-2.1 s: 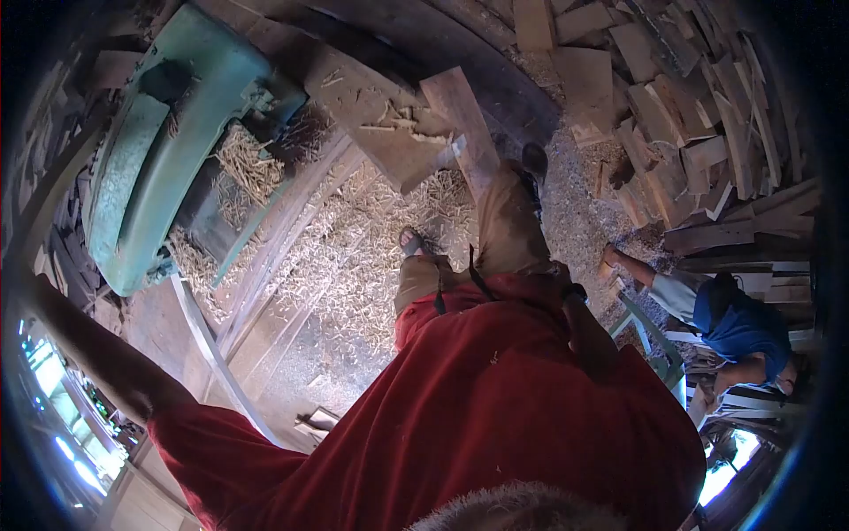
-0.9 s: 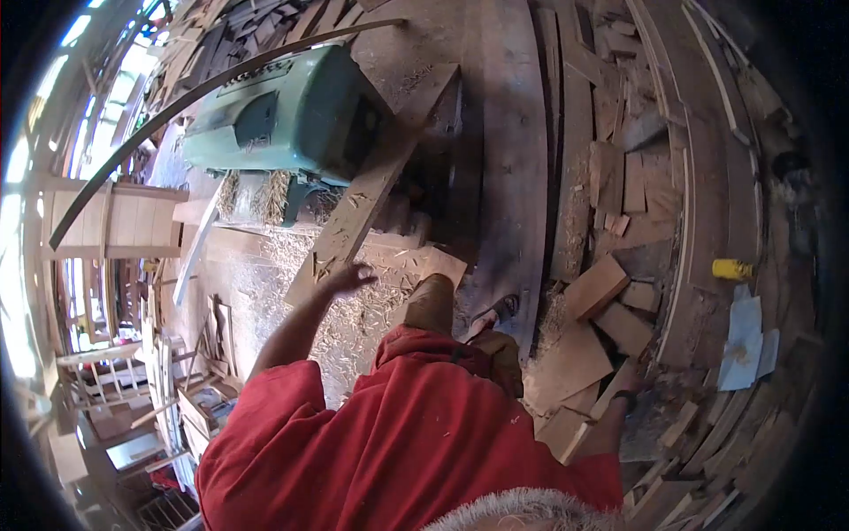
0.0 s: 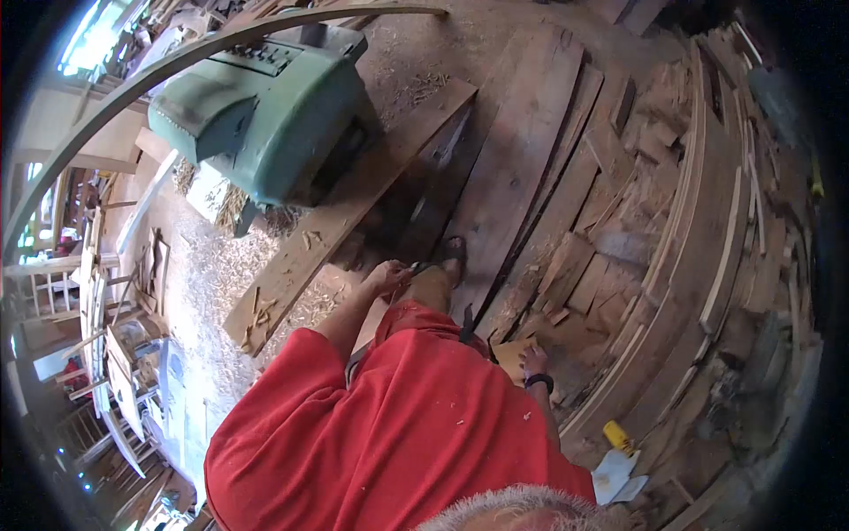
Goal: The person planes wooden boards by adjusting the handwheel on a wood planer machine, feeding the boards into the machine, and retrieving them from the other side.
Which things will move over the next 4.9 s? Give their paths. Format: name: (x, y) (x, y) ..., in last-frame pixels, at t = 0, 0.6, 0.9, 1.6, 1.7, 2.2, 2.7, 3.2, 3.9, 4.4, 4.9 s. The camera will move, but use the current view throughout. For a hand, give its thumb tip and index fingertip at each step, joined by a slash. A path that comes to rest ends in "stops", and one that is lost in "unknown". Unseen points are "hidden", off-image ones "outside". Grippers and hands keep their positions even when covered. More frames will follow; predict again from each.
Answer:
long curved wooden board: (153, 76) (153, 76) (153, 76) (153, 76) (237, 55) (257, 78) (280, 78) (300, 71) (292, 67) (306, 59) (324, 66)
left hand: (411, 270)/(406, 274) (392, 198)/(393, 210) (423, 166)/(420, 180) outside outside (270, 1)/(265, 3) (263, 13)/(261, 14) (263, 16)/(261, 16) (262, 13)/(261, 14) (258, 5)/(257, 6) (282, 14)/(283, 34)
right hand: (525, 343)/(524, 343) (562, 229)/(557, 230) (571, 155)/(571, 155) (508, 2)/(509, 3) outside outside (302, 11)/(301, 15) (297, 31)/(297, 34) (330, 13)/(329, 14) (332, 10)/(343, 17) (331, 3)/(345, 11)

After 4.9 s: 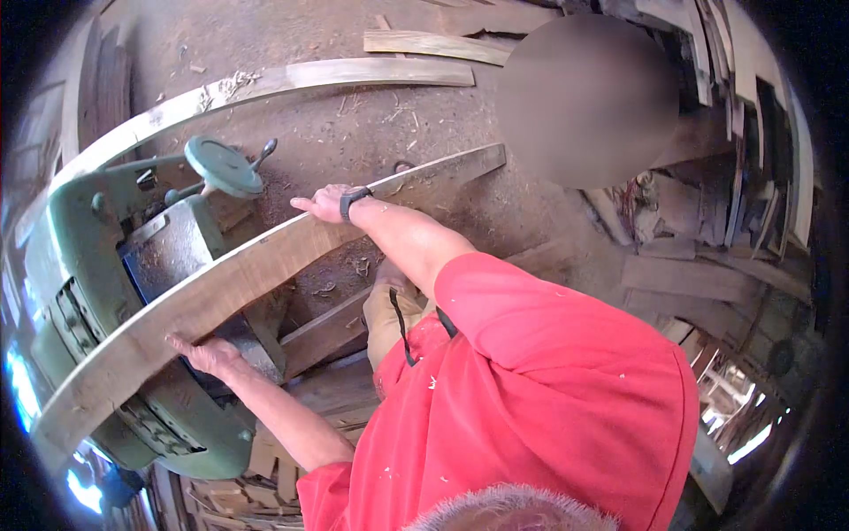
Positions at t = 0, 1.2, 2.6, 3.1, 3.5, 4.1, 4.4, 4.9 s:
long curved wooden board: (239, 276) (360, 299) (525, 228) (523, 247) (522, 244) (527, 243) (500, 245) (472, 242)
left hand: (169, 339)/(173, 330) (183, 374)/(187, 323) (569, 273)/(551, 242) (574, 271)/(559, 241) (510, 273)/(498, 246) (499, 284)/(479, 259) (534, 268)/(521, 236) (532, 249)/(515, 245)
right hand: (298, 202)/(322, 203) (555, 248)/(559, 257) (680, 200)/(675, 201) (685, 190)/(683, 188) (673, 185)/(672, 189) (663, 184)/(662, 189) (648, 185)/(650, 188) (640, 187)/(637, 188)

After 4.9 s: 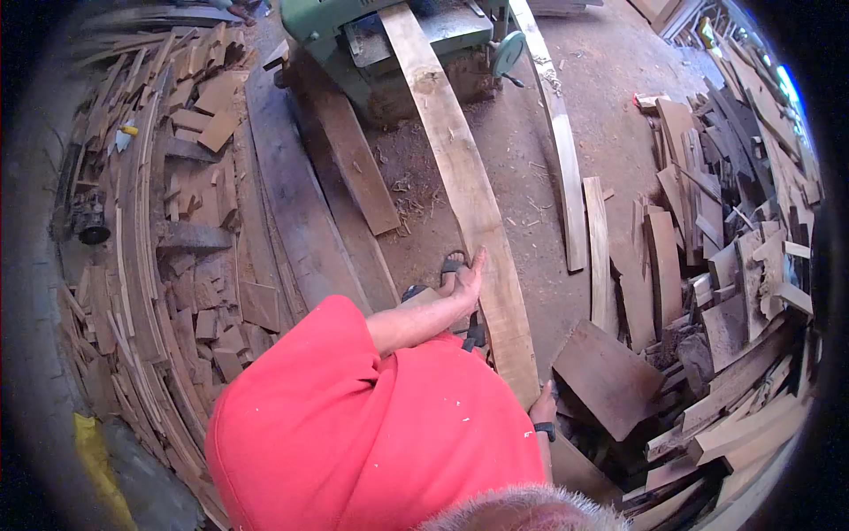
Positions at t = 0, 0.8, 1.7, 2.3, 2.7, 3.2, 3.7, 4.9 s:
long curved wooden board: (475, 206) (471, 174) (464, 153) (465, 156) (462, 151) (461, 147) (463, 160) (450, 121)
left hand: (480, 252)/(467, 263) (476, 213)/(473, 229) (474, 206)/(475, 224) (485, 232)/(484, 245) (477, 219)/(478, 231) (482, 238)/(484, 249) (487, 262)/(483, 268) (389, 270)/(383, 278)
right hand: (551, 383)/(542, 395) (554, 355)/(548, 367) (546, 373)/(542, 383) (545, 353)/(539, 360) (551, 390)/(546, 392) (549, 380)/(544, 386) (545, 361)/(541, 373) (536, 313)/(534, 332)

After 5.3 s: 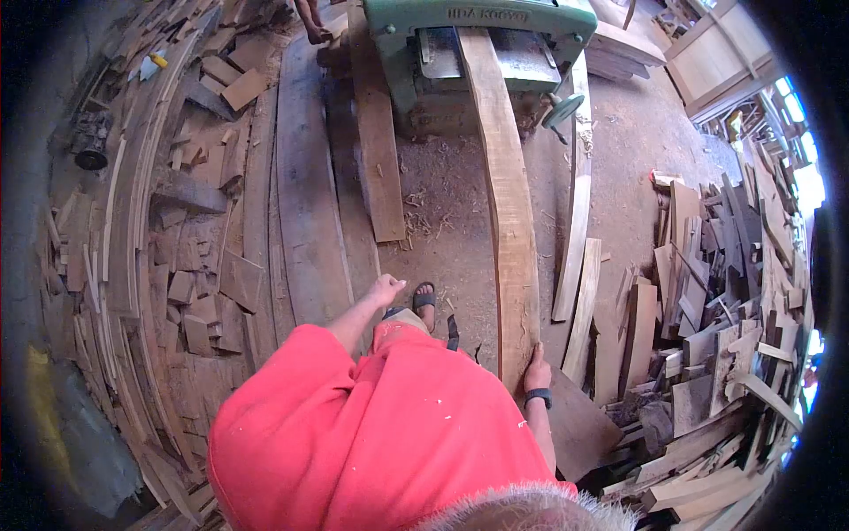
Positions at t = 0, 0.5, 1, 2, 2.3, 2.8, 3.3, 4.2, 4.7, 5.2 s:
long curved wooden board: (503, 153) (502, 144) (499, 126) (500, 123) (498, 116) (497, 111) (491, 93) (483, 65) outside outside
left hand: (404, 282)/(396, 287) (404, 275)/(395, 279) (403, 274)/(395, 279) (372, 267)/(368, 274) (374, 265)/(370, 272) (359, 264)/(358, 271) (350, 295)/(347, 303) (290, 261)/(293, 269) (244, 215)/(250, 222) (248, 193)/(250, 203)
right hand: (539, 345)/(531, 363) (541, 329)/(535, 346) (539, 309)/(535, 329) (543, 265)/(540, 293) (541, 252)/(541, 278) (536, 246)/(530, 256) (535, 224)/(529, 236) (514, 196)/(545, 194) (390, 191)/(411, 183) (363, 131)/(372, 137)

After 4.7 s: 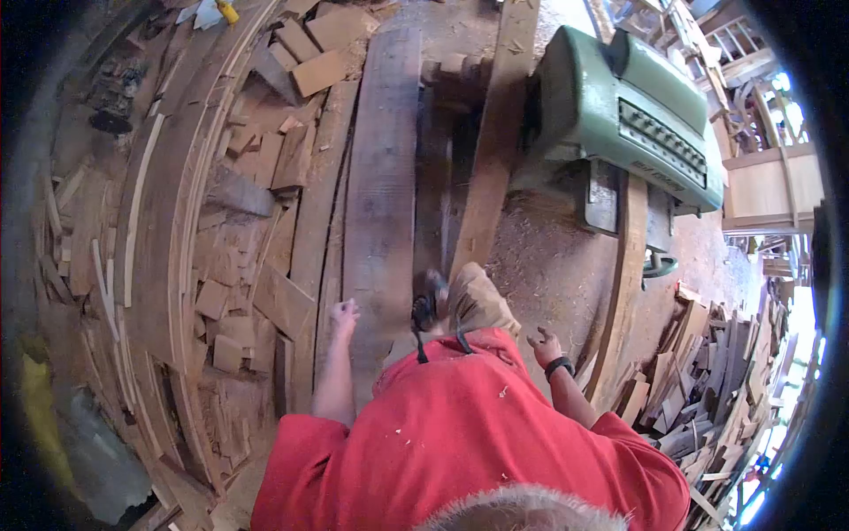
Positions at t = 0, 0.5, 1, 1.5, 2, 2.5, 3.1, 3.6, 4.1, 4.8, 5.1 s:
long curved wooden board: (634, 219) (634, 219) (634, 219) (634, 219) (634, 219) (634, 219) (634, 219) (634, 219) (634, 219) outside outside
left hand: (352, 299)/(355, 305) (354, 266)/(352, 275) (338, 165)/(339, 175) (309, 113)/(309, 124) (330, 36)/(326, 44) (338, 21)/(331, 30) outside outside outside outside outside
right hand: (530, 338)/(544, 327) (510, 249)/(512, 252) (494, 179)/(498, 185) (457, 143)/(460, 151) (439, 104)/(443, 113) (457, 45)/(463, 51) outside outside outside outside outside

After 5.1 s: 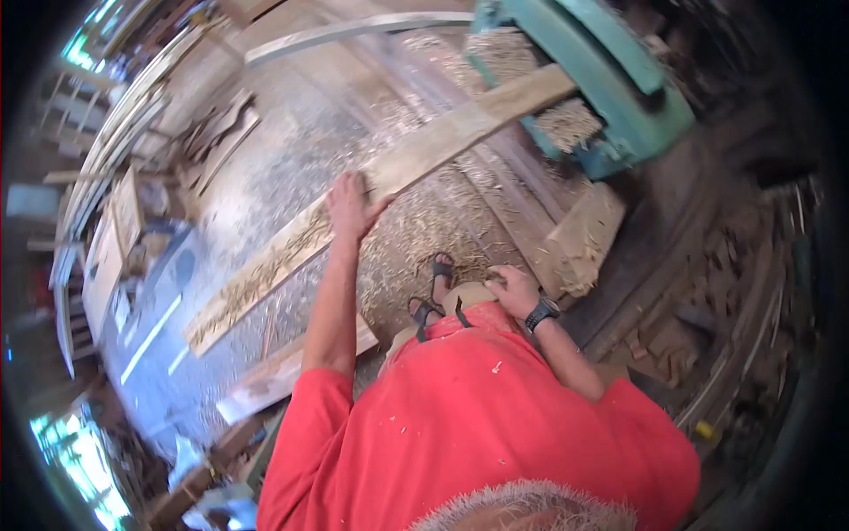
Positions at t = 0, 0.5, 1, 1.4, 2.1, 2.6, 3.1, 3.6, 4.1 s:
long curved wooden board: (405, 162) (365, 187) (362, 186) (377, 183) (387, 179) (376, 185) (378, 183) (367, 190) (348, 207)
left hand: (388, 199)/(358, 173) (368, 212)/(341, 182) (338, 205)/(320, 191) (353, 178)/(346, 183) (362, 181)/(348, 197) (355, 187)/(342, 203) (385, 168)/(370, 185) (369, 183)/(345, 192) (349, 198)/(331, 203)
right hand: (491, 282)/(493, 267) (469, 240)/(469, 234) (478, 251)/(481, 250) (487, 285)/(489, 287) (486, 293)/(484, 297) (485, 285)/(485, 289) (490, 280)/(491, 283) (491, 277)/(491, 280) (446, 272)/(450, 274)

